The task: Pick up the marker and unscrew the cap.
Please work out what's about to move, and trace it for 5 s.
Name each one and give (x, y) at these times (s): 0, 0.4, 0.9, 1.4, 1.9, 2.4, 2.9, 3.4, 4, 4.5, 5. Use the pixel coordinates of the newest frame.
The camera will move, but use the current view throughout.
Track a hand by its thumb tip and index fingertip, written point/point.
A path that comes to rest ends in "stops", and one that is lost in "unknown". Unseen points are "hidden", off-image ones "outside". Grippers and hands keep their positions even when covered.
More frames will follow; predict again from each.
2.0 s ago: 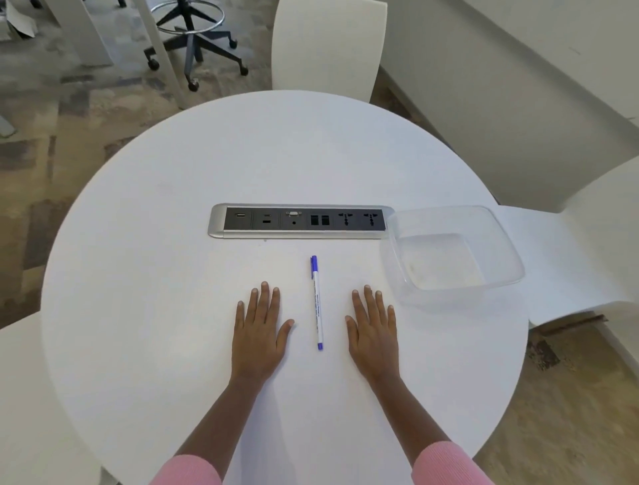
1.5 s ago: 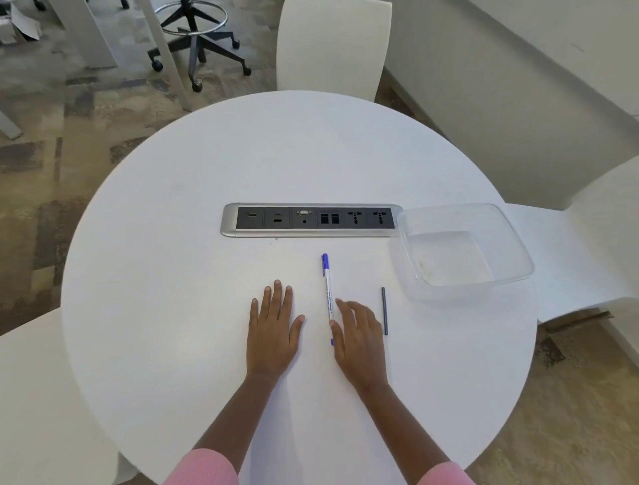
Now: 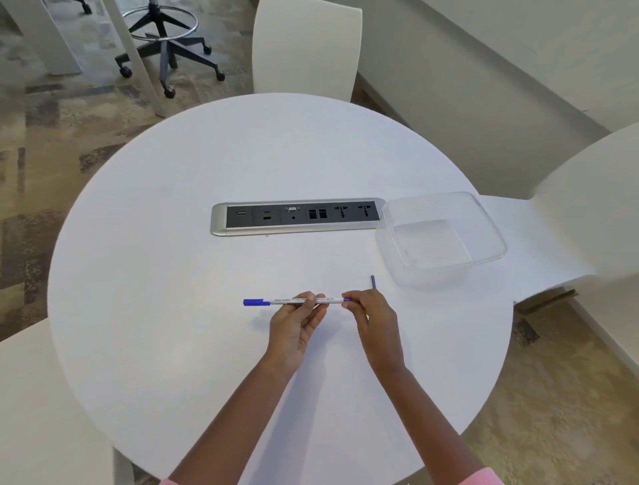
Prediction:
white marker with blue cap: (297, 301) (288, 296) (286, 293) (288, 290) (291, 291) (292, 287) (291, 284) (294, 285) stops
small blue end plug: (346, 300) (338, 304) (340, 302) (343, 301) (347, 300) (346, 296) (346, 292) hidden hidden hidden (353, 286)
left hand: (311, 296)/(315, 295) (301, 290)/(305, 290) (302, 288)/(307, 290) (306, 285)/(311, 288) (307, 286)/(313, 286) (309, 281)/(313, 285) (308, 277)/(313, 278) (309, 280)/(315, 284) (311, 279)/(317, 281) (314, 278)/(318, 283) (314, 274)/(320, 276)
right hand: (349, 301)/(344, 297) (337, 308)/(344, 308) (338, 301)/(336, 313) (340, 295)/(335, 313) (348, 301)/(352, 305) (342, 296)/(342, 312) (349, 295)/(349, 296) (345, 300)/(349, 315) (348, 294)/(349, 299) (348, 295)/(349, 311) (357, 286)/(353, 288)

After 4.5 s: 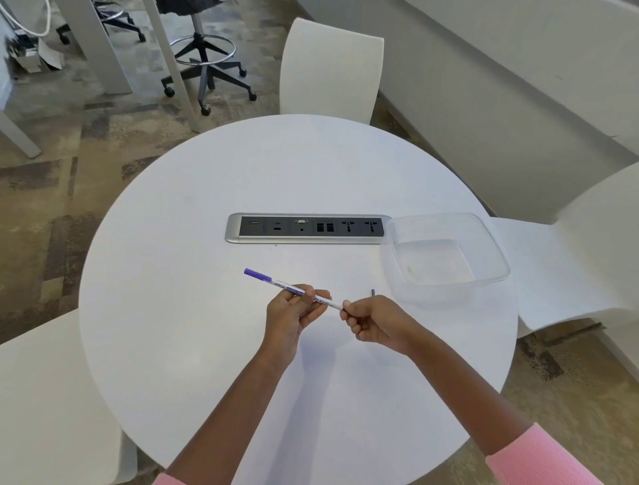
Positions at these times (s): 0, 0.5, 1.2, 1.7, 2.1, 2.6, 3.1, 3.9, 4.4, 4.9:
left hand: (311, 286)/(314, 290) (310, 282)/(316, 284) (313, 281)/(313, 285) (311, 281)/(315, 283) (313, 284)/(313, 287) (307, 283)/(310, 286) (309, 283)/(310, 288) (310, 278)/(313, 280) (311, 279)/(311, 282) (307, 275)/(310, 277)
right hand: (342, 305)/(340, 319) (350, 296)/(347, 298) (347, 302)/(348, 312) (348, 299)/(350, 302) (347, 305)/(348, 319) (344, 299)/(346, 305) (340, 300)/(345, 315) (344, 295)/(348, 301) (342, 295)/(341, 311) (343, 296)/(345, 302)

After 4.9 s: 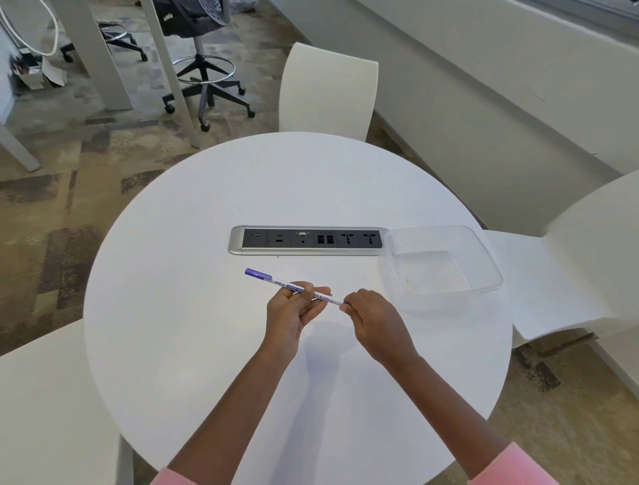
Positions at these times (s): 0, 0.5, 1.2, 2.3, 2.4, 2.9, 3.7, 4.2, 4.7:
right hand: (345, 304)/(348, 311) (348, 298)/(339, 314) (344, 306)/(342, 316) (338, 298)/(338, 300) (340, 297)/(339, 305) (340, 287)/(333, 308) (346, 300)/(340, 311) (333, 304)/(334, 300) (341, 298)/(341, 318)

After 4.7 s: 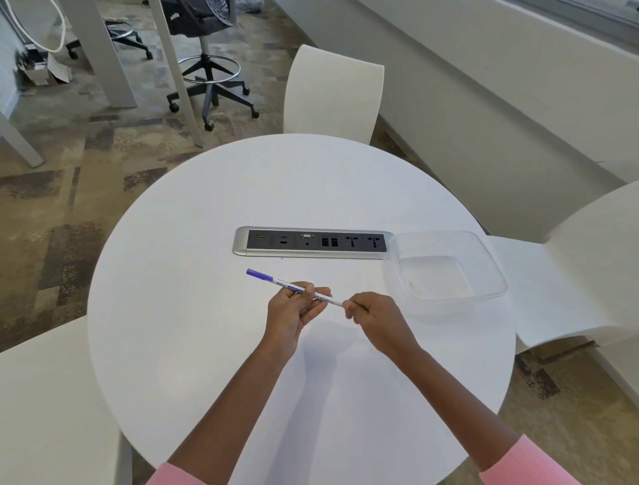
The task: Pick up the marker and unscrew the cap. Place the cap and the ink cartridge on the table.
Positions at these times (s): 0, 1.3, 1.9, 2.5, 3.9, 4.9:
white marker with blue cap: (296, 288) (294, 285) (292, 283) (279, 281) (281, 300) (353, 294)
left hand: (312, 284)/(315, 287) (311, 282)/(314, 284) (306, 280)/(311, 280) (295, 277)/(299, 277) (297, 297)/(300, 298) (299, 310)/(289, 289)
right hand: (347, 302)/(347, 322) (347, 294)/(342, 312) (340, 296)/(345, 297) (356, 288)/(351, 308) (345, 312)/(348, 317) (338, 305)/(332, 308)

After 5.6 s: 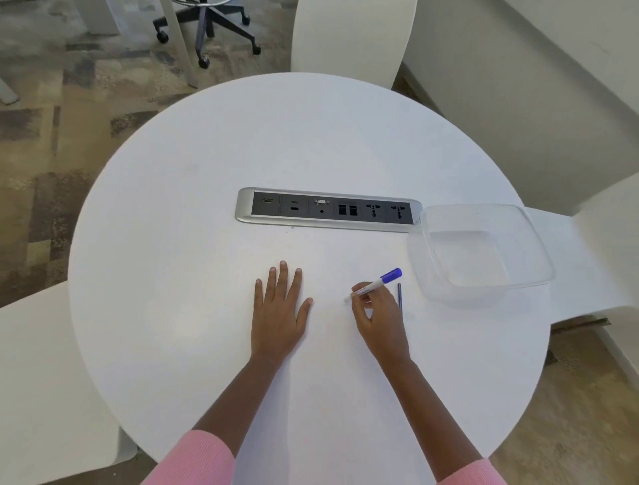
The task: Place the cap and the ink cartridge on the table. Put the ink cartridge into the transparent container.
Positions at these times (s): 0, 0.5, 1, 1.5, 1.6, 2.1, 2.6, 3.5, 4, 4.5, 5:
white marker with blue cap: (375, 285) (372, 291) (391, 250) (377, 247) (358, 265) (327, 287) stops
dark ink cartridge: hidden (344, 301) (344, 299) (350, 288) (350, 288) (350, 288) (351, 282) (408, 256) (465, 240) (458, 252) (460, 256)
left hand: (305, 301)/(295, 274) (305, 300)/(295, 273) (305, 301)/(294, 274) (304, 301)/(295, 272) (304, 301)/(295, 272) (304, 299)/(294, 271) (304, 298)/(295, 270) (306, 298)/(296, 272) (319, 281)/(298, 279) (319, 287)/(299, 271) (318, 289)/(298, 267)
right hand: (356, 295)/(354, 291) (353, 300)/(350, 295) (364, 269)/(360, 270) (364, 285)/(365, 277) (354, 299)/(358, 290) (323, 308)/(331, 301) (345, 288)/(351, 282) (409, 264)/(405, 257) (476, 240)/(473, 239) (473, 248)/(460, 248) (489, 228)/(473, 227)

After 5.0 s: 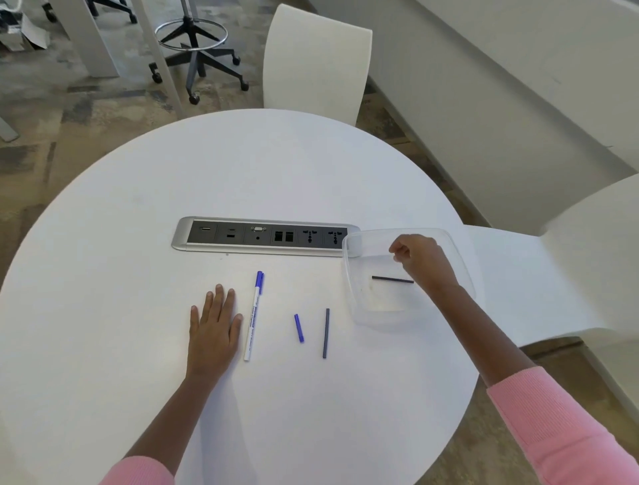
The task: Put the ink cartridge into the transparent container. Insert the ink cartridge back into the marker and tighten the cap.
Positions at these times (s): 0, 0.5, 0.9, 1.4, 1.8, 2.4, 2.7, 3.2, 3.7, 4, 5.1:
white marker with blue cap: (254, 316) (254, 316) (254, 316) (246, 313) (229, 311) (222, 316) (220, 320) (224, 322) (225, 325) (225, 325) (217, 315)
dark blue ink cartridge: (326, 333) (326, 333) (326, 333) (326, 333) (326, 333) (327, 330) (327, 329) (305, 308) (288, 304) (280, 303) hidden
left hand: (238, 315)/(229, 293) (227, 323)/(226, 299) (219, 330)/(223, 307) (222, 323)/(225, 299) (228, 309)/(240, 316) (231, 316)/(233, 314) (232, 318)/(232, 317) (235, 320)/(237, 319) (233, 323)/(236, 322) (233, 322)/(237, 320) (225, 310)/(229, 309)
right hand: (407, 252)/(394, 252) (319, 292)/(310, 290) (248, 332)/(259, 326) (250, 340)/(253, 330) (247, 328)/(242, 323) (316, 326)/(317, 319) (329, 341)/(334, 323) (297, 317)/(293, 311) (284, 303)/(278, 300) (274, 303)/(268, 299) (307, 325)/(306, 316)

